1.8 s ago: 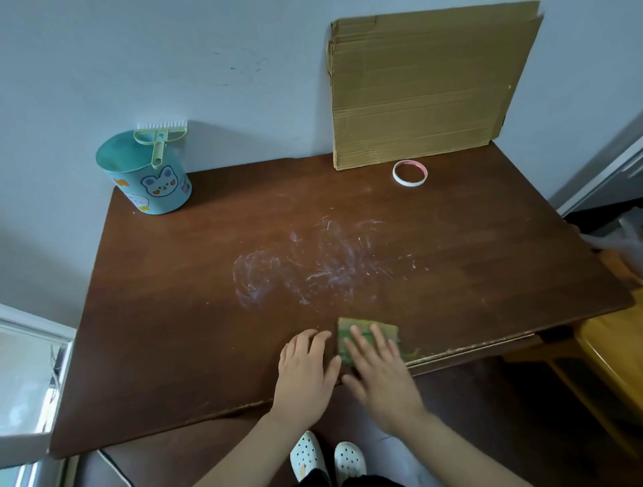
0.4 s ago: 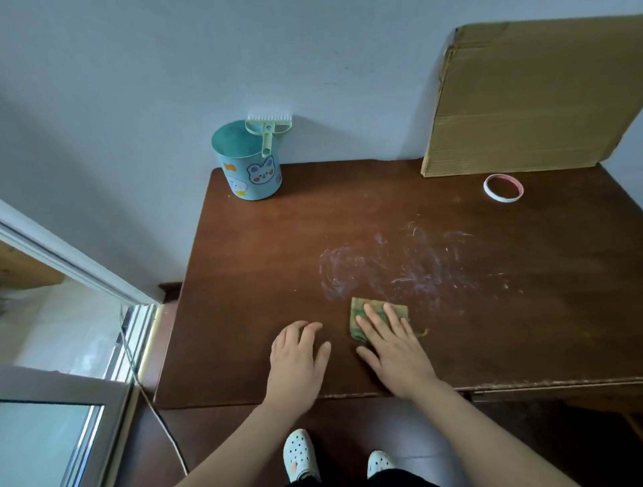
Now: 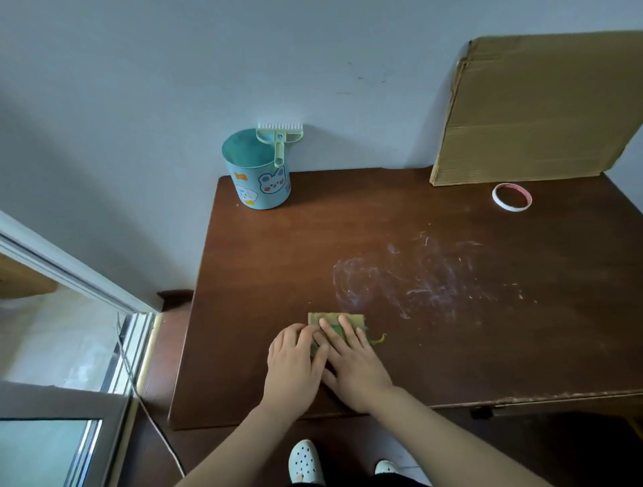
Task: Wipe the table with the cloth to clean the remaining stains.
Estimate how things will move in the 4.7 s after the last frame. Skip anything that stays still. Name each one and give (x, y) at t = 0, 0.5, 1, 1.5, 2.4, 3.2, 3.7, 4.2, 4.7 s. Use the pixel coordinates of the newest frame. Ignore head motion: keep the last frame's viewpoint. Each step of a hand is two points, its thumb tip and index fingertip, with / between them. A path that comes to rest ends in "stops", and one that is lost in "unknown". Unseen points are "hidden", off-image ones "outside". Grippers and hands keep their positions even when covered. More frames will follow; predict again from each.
green and tan folded cloth: (337, 332) (345, 297) (382, 262) (375, 223) (322, 195) (308, 196) (324, 187) (328, 191) (327, 196)
small green hand brush: (279, 139) (279, 139) (279, 139) (279, 139) (279, 139) (279, 139) (279, 139) (296, 187) (297, 159)
teal bin with cartoon print: (257, 170) (257, 170) (257, 170) (257, 170) (257, 170) (242, 164) stops
left hand: (323, 341)/(317, 322) (303, 322)/(300, 301) (309, 295)/(305, 279) (314, 258)/(308, 246) (283, 200)/(278, 188) (267, 184)/(259, 163) (270, 187)/(265, 182) (293, 210)/(283, 208) (285, 178)/(274, 191)
right hand: (314, 365)/(314, 326) (315, 315)/(325, 286) (353, 272)/(369, 252) (353, 233)/(361, 216) (303, 206)/(307, 193) (294, 211)/(294, 195) (306, 199)/(306, 182) (306, 204)/(309, 187) (308, 206)/(310, 189)

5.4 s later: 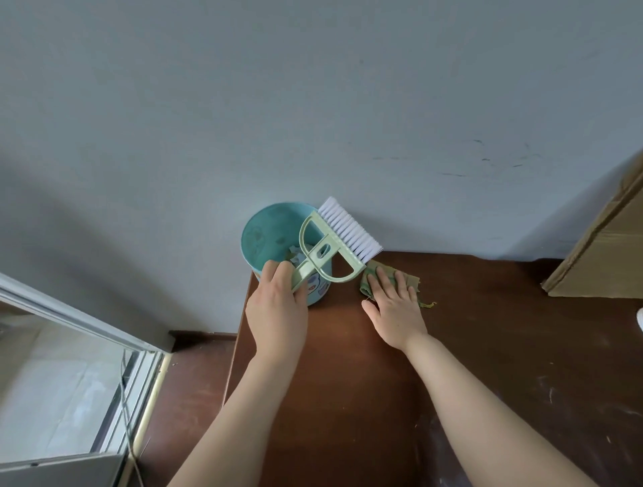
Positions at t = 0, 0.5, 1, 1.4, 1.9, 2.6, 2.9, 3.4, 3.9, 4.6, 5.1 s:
green and tan folded cloth: (389, 283) (315, 295) (298, 280) (310, 332) (359, 330) (396, 330) (411, 305) (410, 301) (376, 331) (356, 382) (308, 350)
small green hand brush: (328, 246) (272, 235) (250, 246) (311, 247) (348, 248) (352, 230) (363, 230) (351, 229) (350, 228) (347, 232) (347, 232)
teal bin with cartoon print: (285, 251) (241, 247) (219, 253) (271, 254) (302, 252) (308, 253) stops
left hand: (299, 278)/(290, 288) (258, 274)/(242, 288) (236, 284)/(218, 299) (287, 280)/(274, 293) (314, 279)/(307, 287) (313, 263)/(319, 279) (315, 247)/(326, 270) (318, 250)/(318, 276) (336, 238)/(331, 229) (331, 391)/(330, 386) (286, 419)/(286, 410)
right hand: (364, 298)/(369, 272) (300, 322)/(296, 294) (265, 296)/(264, 271) (292, 371)/(283, 343) (340, 360)/(336, 326) (371, 355)/(372, 327) (383, 317)/(389, 290) (378, 316)/(388, 287) (346, 361)/(352, 319) (329, 425)/(332, 371) (281, 384)/(287, 342)

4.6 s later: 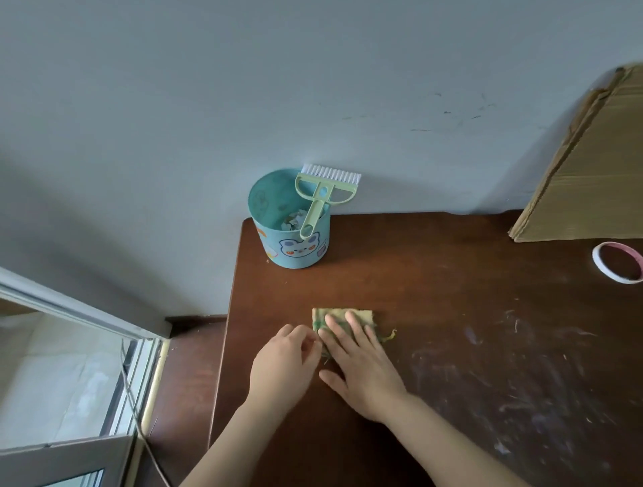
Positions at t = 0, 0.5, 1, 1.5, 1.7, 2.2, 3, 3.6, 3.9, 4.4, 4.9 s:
green and tan folded cloth: (343, 328) (297, 306) (263, 300) (333, 340) (344, 310) (435, 291) (428, 352) (381, 383) (362, 398) (289, 460) (258, 479)
left hand: (319, 335)/(318, 332) (280, 362)/(280, 356) (258, 362)/(258, 356) (296, 363)/(297, 356) (307, 370)/(307, 362) (358, 367)/(355, 359) (372, 412)/(367, 393) (339, 448)/(333, 418) (310, 455)/(306, 427) (264, 460)/(269, 447) outside/(244, 474)
right hand: (320, 366)/(320, 322) (275, 337)/(277, 301) (242, 328)/(243, 295) (318, 374)/(314, 334) (316, 336)/(323, 300) (409, 310)/(414, 280) (396, 377)/(405, 337) (348, 414)/(357, 366) (338, 434)/(338, 382) outside/(263, 461) outside

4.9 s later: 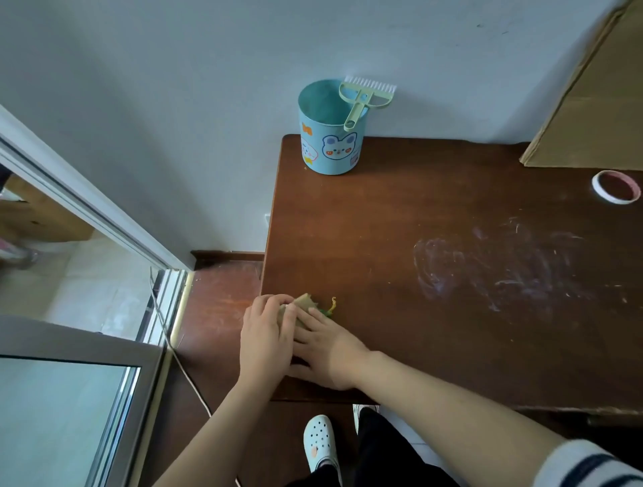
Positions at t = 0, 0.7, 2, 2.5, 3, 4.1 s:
green and tan folded cloth: (299, 316) (346, 366) (435, 351) (543, 324) (467, 292) (398, 164)
left hand: (289, 306)/(293, 302) (331, 315)/(333, 311) (429, 337)/(423, 329) (458, 334)/(452, 325) (457, 298)/(445, 287) (388, 182)/(380, 174)
right hand: (284, 362)/(271, 328) (344, 406)/(323, 369) (408, 389)/(412, 354) (505, 325)/(521, 304) (477, 286)/(476, 264) (406, 158)/(406, 157)

